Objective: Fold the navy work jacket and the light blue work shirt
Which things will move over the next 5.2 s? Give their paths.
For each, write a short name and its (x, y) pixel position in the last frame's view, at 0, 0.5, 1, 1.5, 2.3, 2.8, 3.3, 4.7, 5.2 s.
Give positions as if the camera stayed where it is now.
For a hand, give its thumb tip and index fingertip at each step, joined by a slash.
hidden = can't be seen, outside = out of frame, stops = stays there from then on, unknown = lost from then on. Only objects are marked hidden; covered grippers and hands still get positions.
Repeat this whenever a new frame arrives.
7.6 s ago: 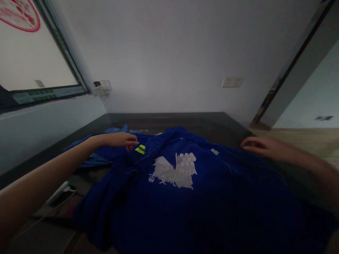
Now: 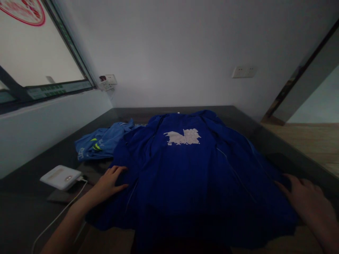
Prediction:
navy work jacket with reflective stripes: (184, 176) (184, 176) (187, 174) (191, 174) (184, 173) (182, 171) (182, 169) stops
left hand: (128, 184)/(128, 170) (102, 145)/(103, 145) (196, 214)/(204, 210) (173, 235)/(189, 228) (129, 177)/(126, 176) (104, 108)/(100, 106) (134, 120)/(136, 117) (189, 160)/(194, 154) (189, 160)/(194, 154)
right hand: (275, 181)/(282, 176) (279, 178)/(277, 178) (287, 149)/(293, 147) (202, 218)/(192, 226) (179, 178)/(173, 169) (173, 185)/(168, 171) (186, 185)/(180, 175) (282, 149)/(281, 148) (310, 78)/(321, 83)

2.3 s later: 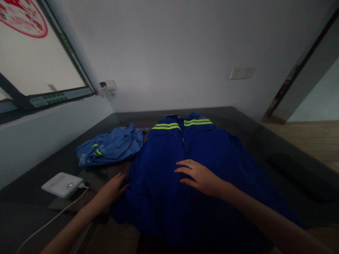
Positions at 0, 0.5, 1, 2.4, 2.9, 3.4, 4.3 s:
left hand: (130, 183)/(127, 182) (104, 114)/(101, 112) (134, 125)/(136, 122) (191, 163)/(195, 157) (190, 163)/(195, 156) (191, 162)/(195, 156) (169, 155)/(166, 158)
right hand: (181, 182)/(175, 173) (175, 190)/(170, 175) (188, 189)/(182, 179) (283, 150)/(282, 148) (306, 78)/(317, 82) (257, 136)/(256, 137) (222, 160)/(216, 157)

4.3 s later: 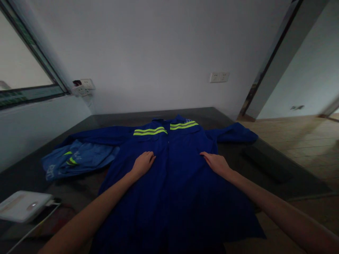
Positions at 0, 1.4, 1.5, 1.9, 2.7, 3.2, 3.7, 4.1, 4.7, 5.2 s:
left hand: (155, 157)/(153, 160) (154, 170)/(151, 174) (154, 170)/(151, 175) (154, 170)/(151, 174) (154, 170)/(151, 174) (153, 169)/(151, 174) (153, 169)/(151, 174) (167, 139)/(168, 139) (166, 144)/(167, 142) (164, 142)/(166, 141)
right hand: (205, 157)/(200, 154) (235, 135)/(231, 128) (235, 136)/(231, 130) (235, 121)/(232, 118) (245, 132)/(242, 132) (217, 130)/(218, 130) (213, 126)/(212, 124) (172, 136)/(171, 136) (173, 142)/(172, 137) (178, 139)/(174, 135)

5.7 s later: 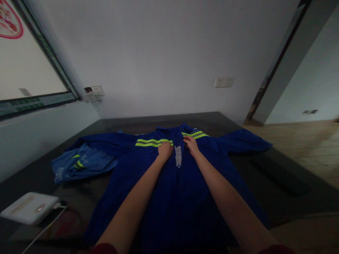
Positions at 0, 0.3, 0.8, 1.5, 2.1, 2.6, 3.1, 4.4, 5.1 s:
right hand: (183, 140)/(182, 138) (184, 141)/(183, 138) (180, 142)/(180, 138) (176, 140)/(176, 139) (177, 141)/(176, 139) (176, 144)/(172, 143) (175, 145)/(171, 142) (177, 143)/(175, 143) (176, 144)/(175, 143)

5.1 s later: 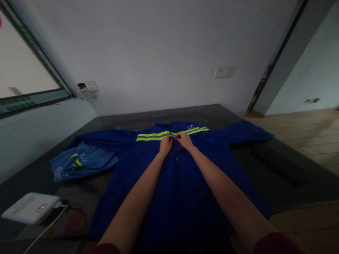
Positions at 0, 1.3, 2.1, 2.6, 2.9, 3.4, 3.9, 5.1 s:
left hand: (172, 139)/(173, 139) (172, 138)/(172, 139) (171, 137)/(171, 138) (170, 137)/(171, 137) (170, 135)/(170, 136) (169, 139)/(169, 137) (166, 147)/(165, 140) (169, 145)/(172, 143)
right hand: (176, 139)/(175, 138) (175, 137)/(176, 138) (175, 135)/(175, 137) (174, 135)/(174, 136) (174, 134)/(173, 135) (177, 137)/(176, 133) (184, 147)/(185, 140) (173, 147)/(173, 144)

